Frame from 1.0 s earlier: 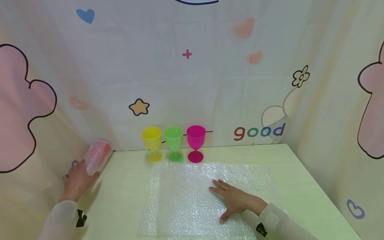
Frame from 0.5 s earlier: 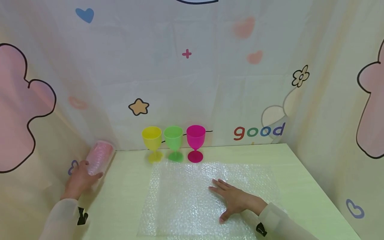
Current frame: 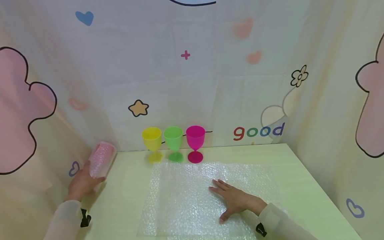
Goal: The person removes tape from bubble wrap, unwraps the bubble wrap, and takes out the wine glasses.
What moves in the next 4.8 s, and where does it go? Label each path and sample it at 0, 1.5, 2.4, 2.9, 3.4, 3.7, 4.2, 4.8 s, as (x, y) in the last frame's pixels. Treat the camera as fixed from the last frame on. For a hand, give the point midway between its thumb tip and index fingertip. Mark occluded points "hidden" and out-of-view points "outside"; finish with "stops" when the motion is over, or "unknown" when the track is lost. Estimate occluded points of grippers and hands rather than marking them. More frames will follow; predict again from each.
red plastic wine glass: (101, 161) (117, 146) (169, 155) (185, 171) (188, 180) (192, 184) (196, 185) (201, 186)
clear bubble wrap sheet: (100, 162) (117, 149) (168, 159) (185, 174) (188, 183) (192, 187) (197, 191) (200, 192)
left hand: (105, 165) (119, 157) (167, 167) (182, 178) (189, 189) (194, 191) (193, 190) (199, 189)

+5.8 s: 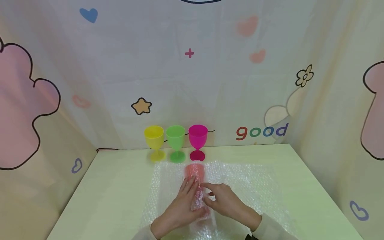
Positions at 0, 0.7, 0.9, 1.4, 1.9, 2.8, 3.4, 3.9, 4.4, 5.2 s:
red plastic wine glass: (196, 187) (197, 188) (197, 187) (196, 188) (200, 189) (201, 192) (200, 192) (199, 192) (199, 191) (202, 196)
clear bubble wrap sheet: (199, 193) (199, 194) (200, 194) (200, 195) (202, 198) (205, 199) (205, 199) (204, 199) (203, 199) (207, 201)
right hand: (203, 186) (206, 189) (210, 189) (214, 182) (213, 190) (214, 168) (219, 169) (219, 170) (213, 167) (209, 167)

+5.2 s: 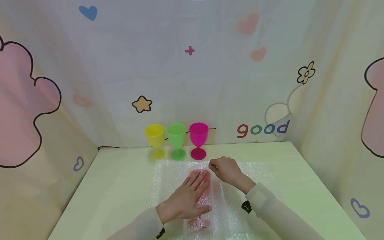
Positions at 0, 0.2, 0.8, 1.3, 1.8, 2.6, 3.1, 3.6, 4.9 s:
red plastic wine glass: (203, 194) (201, 194) (198, 195) (199, 196) (203, 197) (196, 194) (198, 192) (197, 190) (186, 186)
left hand: (211, 188) (210, 188) (203, 189) (206, 186) (211, 186) (200, 184) (201, 183) (195, 184) (175, 192)
right hand: (211, 165) (213, 164) (222, 164) (213, 165) (214, 163) (232, 157) (218, 194) (220, 196) (220, 197)

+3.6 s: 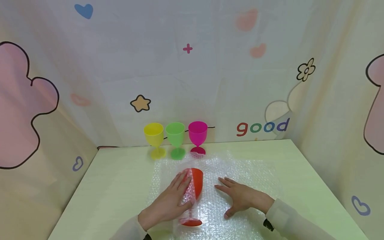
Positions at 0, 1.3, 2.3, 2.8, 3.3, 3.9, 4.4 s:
red plastic wine glass: (193, 191) (182, 187) (182, 187) (182, 187) (182, 187) (180, 188) (181, 190)
clear bubble wrap sheet: (206, 196) (201, 195) (198, 194) stops
left hand: (194, 183) (174, 191) (173, 192) (167, 193) (164, 186) (179, 201) (184, 208)

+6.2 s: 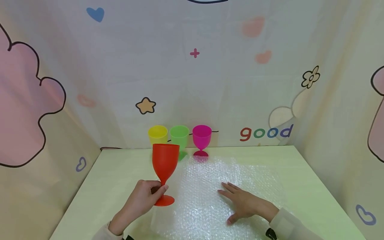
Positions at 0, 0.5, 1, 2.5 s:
red plastic wine glass: (165, 169) (150, 157) (139, 150) (140, 148)
left hand: (170, 187) (160, 174) (152, 165) (151, 156)

